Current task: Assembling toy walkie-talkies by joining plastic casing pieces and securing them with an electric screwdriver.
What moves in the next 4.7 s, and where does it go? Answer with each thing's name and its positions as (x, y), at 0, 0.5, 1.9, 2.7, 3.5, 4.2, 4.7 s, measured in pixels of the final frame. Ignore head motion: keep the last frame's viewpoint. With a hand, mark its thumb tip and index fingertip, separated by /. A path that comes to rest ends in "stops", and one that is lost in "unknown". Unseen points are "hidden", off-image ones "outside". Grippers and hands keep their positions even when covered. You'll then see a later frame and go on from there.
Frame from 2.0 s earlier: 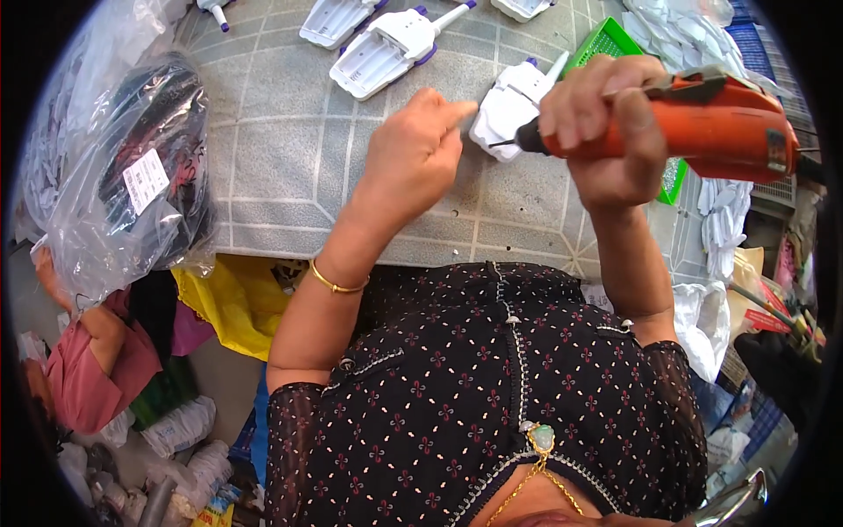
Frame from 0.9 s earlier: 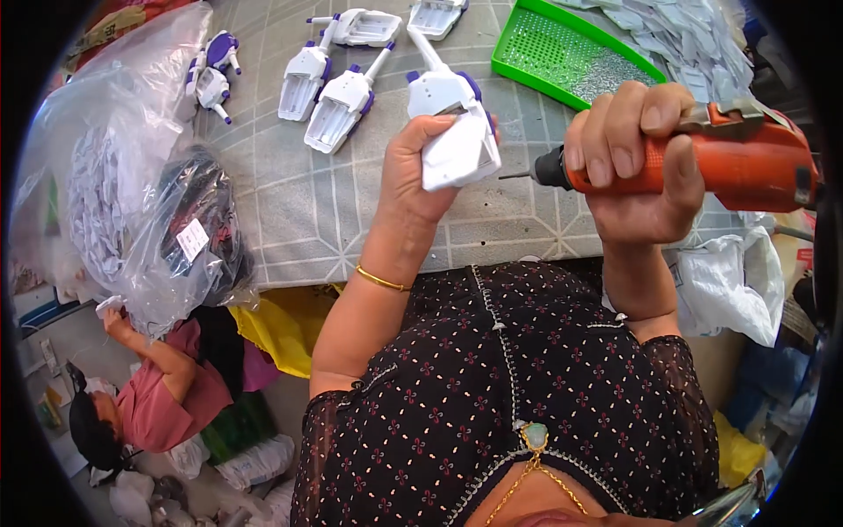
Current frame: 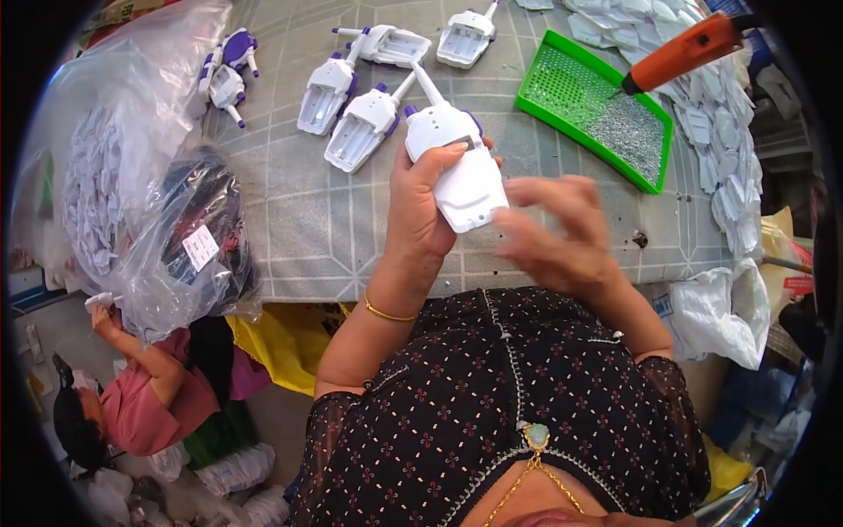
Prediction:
orange electric screwdriver: (685, 53) (685, 53) (634, 117) (609, 139) (633, 121) (631, 128) (612, 116)
white and purple toy walkie-talkie: (452, 163) (453, 159) (440, 148) (439, 153) (434, 143) (437, 146) (441, 147)
white plastic battery cover: (469, 192) (464, 179) (449, 164) (450, 169) (447, 162) (450, 166) (453, 166)
left hand: (455, 145)/(460, 126) (391, 128)/(446, 116) (428, 126)/(449, 121) (436, 129)/(451, 125) (427, 124)/(455, 117) (433, 127)/(458, 119) (447, 131)/(453, 123)
right hand: (520, 234)/(522, 203) (489, 222)/(481, 187) (607, 124)/(586, 93) (505, 155)/(519, 131) (675, 193)/(559, 94) (662, 200)/(537, 109) (547, 148)/(497, 122)

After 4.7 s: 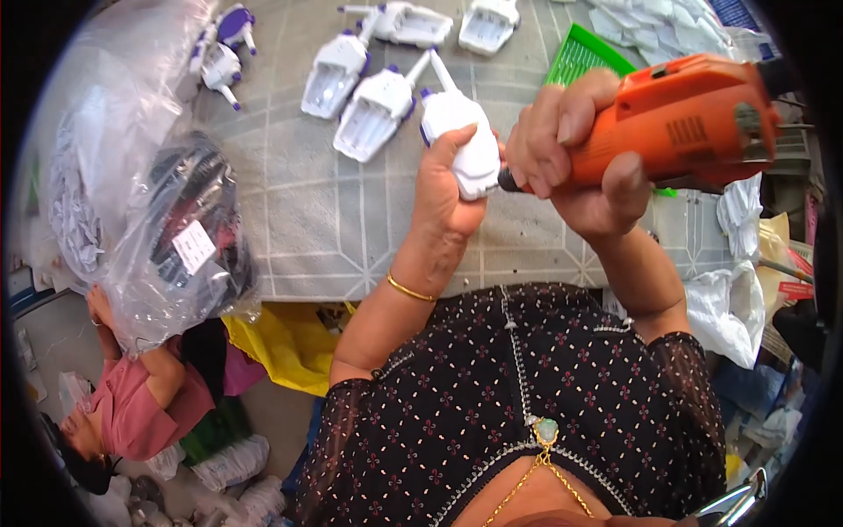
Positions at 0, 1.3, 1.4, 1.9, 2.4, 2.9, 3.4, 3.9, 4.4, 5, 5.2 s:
orange electric screwdriver: (652, 129) (744, 123) stops
white and purple toy walkie-talkie: (489, 24) (497, 33) (499, 60) (444, 195) (459, 185) (456, 186) (437, 173) (452, 173) (451, 183) stops
white plastic battery cover: hidden hidden hidden hidden hidden (570, 264) (472, 196) (481, 207) (463, 210) (463, 217) (464, 218)
left hand: (468, 125)/(473, 116) (328, 316)/(319, 309) (329, 325)/(331, 311) (385, 169)/(452, 158) (395, 166)/(458, 150) (395, 177)/(452, 143) (385, 169)/(434, 137) (402, 165)/(459, 137) (394, 177)/(458, 149) stops
right hand: (634, 178)/(558, 130) (494, 68)/(494, 59) (489, 104)/(491, 97) (610, 274)/(605, 262) (702, 133)/(702, 132) (601, 272)/(589, 222) (492, 233)/(486, 192) (495, 243)/(489, 191) (485, 253)/(471, 203) (486, 257)/(483, 225) (483, 256)/(479, 221)

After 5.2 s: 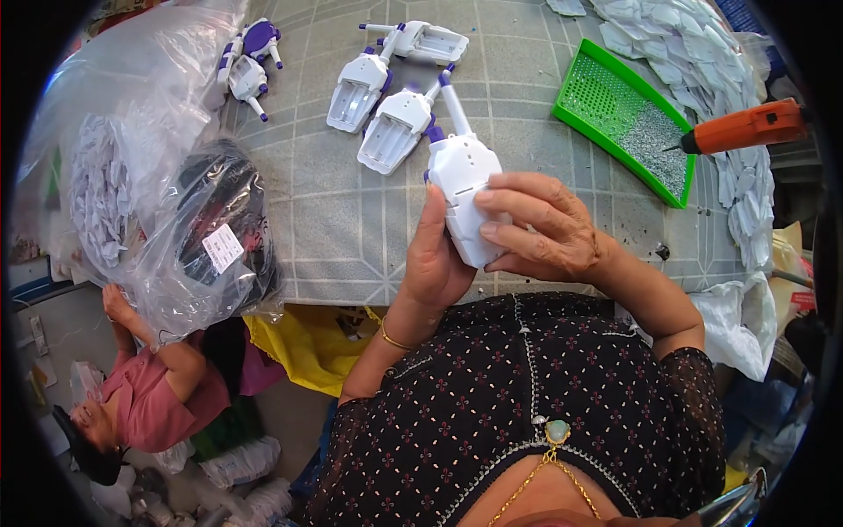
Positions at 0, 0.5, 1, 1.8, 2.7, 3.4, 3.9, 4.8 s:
orange electric screwdriver: (746, 129) (746, 129) (746, 129) (746, 138) (685, 47) (678, 44) (713, 82) (621, 192)
white and purple toy walkie-talkie: (469, 196) (471, 195) (494, 183) stops
white plastic battery cover: (478, 225) (479, 223) (501, 204) stops
left hand: (412, 188)/(472, 161) (406, 187)/(470, 156) (477, 193)/(464, 185) (502, 229)/(465, 163) (503, 236)/(465, 166) (503, 235)/(464, 164) (501, 234)/(465, 167) (505, 236)/(470, 163)
right hand: (496, 262)/(491, 228) (500, 265)/(497, 229) (516, 238)/(500, 167) (706, 126)/(693, 88) (646, 23)/(649, 35) (638, 20)/(642, 33) (704, 60)/(682, 63) (633, 209)/(601, 179)

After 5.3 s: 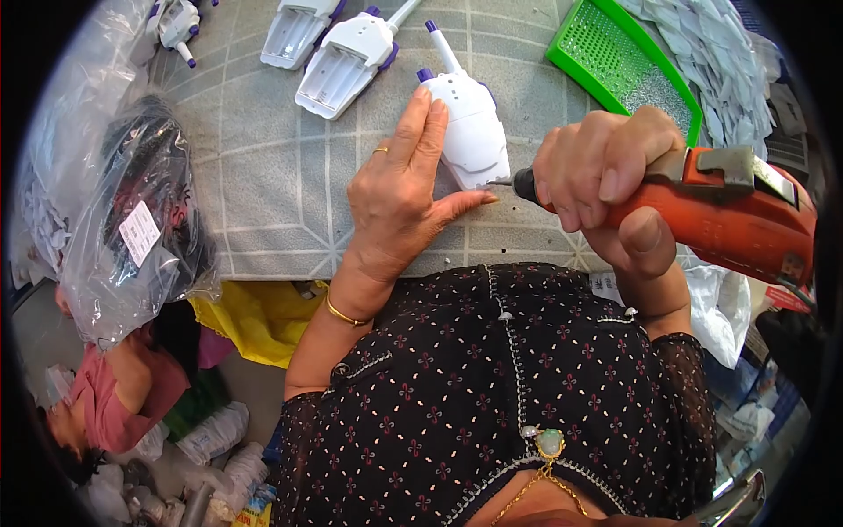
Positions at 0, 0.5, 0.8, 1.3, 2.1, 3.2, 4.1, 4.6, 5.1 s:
orange electric screwdriver: (685, 208) (710, 163) (705, 91) (702, 96) (772, 147) stops
white and purple toy walkie-talkie: (468, 129) (468, 129) (479, 105) (279, 337) hidden hidden hidden hidden hidden
white and purple toy walkie-talkie: (345, 65) (345, 65) (345, 65) (345, 65) (369, 41) (359, 18) (366, 36) (401, 49) (423, 55)
white plastic battery cover: (476, 149) (476, 149) (490, 123) hidden hidden hidden hidden hidden hidden
white plastic battery cover: hidden hidden hidden hidden hidden hidden outside (453, 57) (525, 210)
left hand: (480, 198)/(442, 104) (483, 193)/(446, 101) (495, 153)/(457, 66) (300, 348)/(257, 317) (384, 84)/(363, 56) (338, 59)/(387, 6) (304, 30)/outside (343, 36)/(394, 9) (361, 37)/(419, 16)
right hand: (643, 230)/(614, 177) (680, 157)/(651, 136) (676, 53)/(676, 59) (672, 57)/(673, 66) (710, 92)/(737, 85) outside outside (471, 100)/(458, 27) (501, 95)/(505, 60)

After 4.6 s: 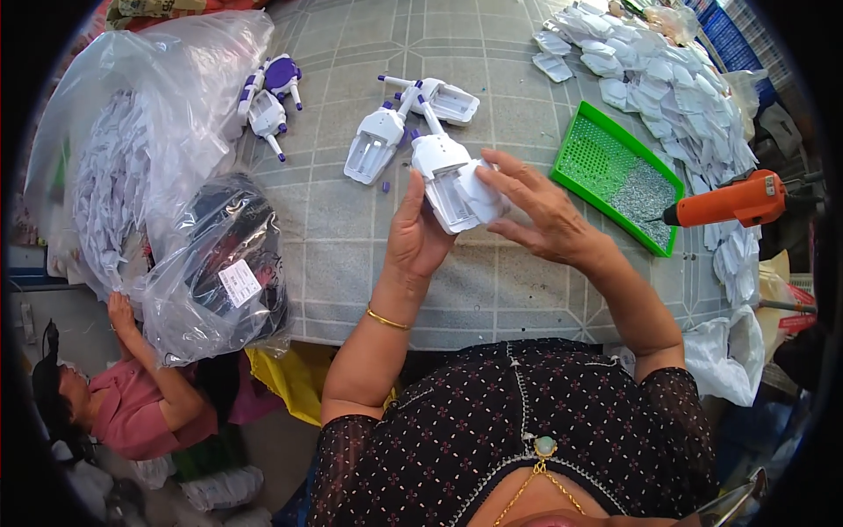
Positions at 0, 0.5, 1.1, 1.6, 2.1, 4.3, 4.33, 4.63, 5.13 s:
orange electric screwdriver: (727, 202) (727, 202) (727, 202) (727, 202) (727, 202) (727, 202) (727, 202) (726, 174) (663, 104)
white and purple toy walkie-talkie: (448, 182) (463, 187) (462, 189) (469, 203) (473, 208) (505, 224) stops
white plastic battery cover: (482, 191) (532, 295) (543, 284) (487, 244) (483, 235) (509, 237) stops
left hand: (410, 171)/(442, 149) (422, 173)/(459, 155) (424, 173)/(460, 157) (436, 181)/(466, 168) (446, 186)/(470, 173) (503, 265)/(484, 192) (504, 266)/(486, 194) (507, 261)/(497, 197) (503, 266)/(497, 196)
right hand: (495, 220)/(485, 170) (515, 215)/(515, 191) (550, 290)/(539, 269) (496, 256)/(482, 196) (482, 271)/(479, 195) (676, 227)/(715, 215) (712, 211)/(753, 207) (697, 159)/(700, 144) (621, 91)/(619, 90)

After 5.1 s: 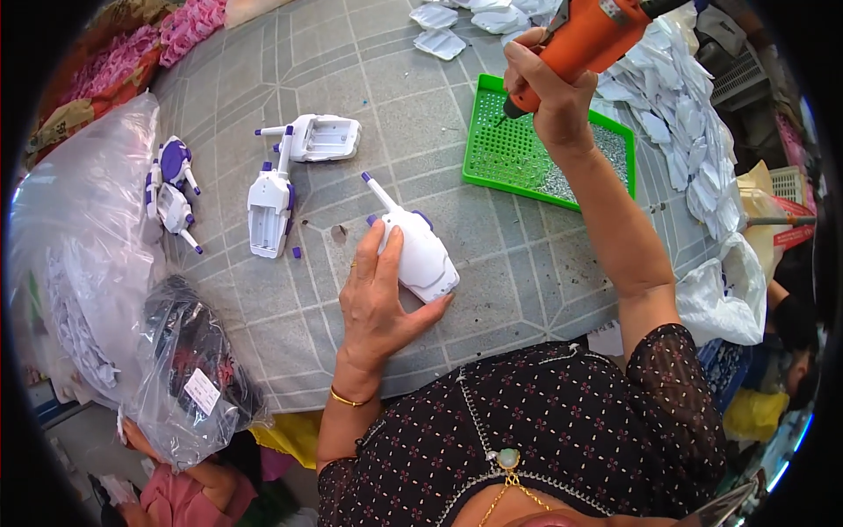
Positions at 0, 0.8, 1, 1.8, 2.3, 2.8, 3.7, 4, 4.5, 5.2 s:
orange electric screwdriver: (577, 47) (596, 59) (598, 126) (494, 297) (511, 322) (635, 215) (724, 121) stops
white and purple toy walkie-talkie: (420, 256) (420, 256) (420, 256) (420, 256) (420, 256) (474, 222) (339, 429) hidden hidden hidden
white and purple toy walkie-talkie: (269, 212) (269, 212) (269, 212) (269, 212) (269, 212) (269, 212) (269, 212) (256, 242) (339, 302) (355, 254)
white plastic battery cover: (429, 270) (429, 270) (429, 270) (429, 270) (429, 270) (489, 230) (347, 424) hidden hidden hidden
left hand: (437, 295)/(401, 229) (436, 299)/(400, 234) (435, 292)/(398, 229) (444, 294)/(401, 230) (441, 291)/(401, 230) (476, 253)/(448, 187) (359, 437)/(337, 414) (305, 440)/(309, 421) (294, 309)/(329, 251) (309, 259)/(337, 212)
right hand: (512, 51)/(511, 50) (537, 56)/(541, 50) (563, 106)/(557, 96) (458, 307)/(465, 272) (438, 335)/(456, 308) (575, 197)/(578, 178) (316, 200)/(276, 203) (289, 233)/(266, 231) (472, 69)/(454, 46) (451, 45)/(445, 31)

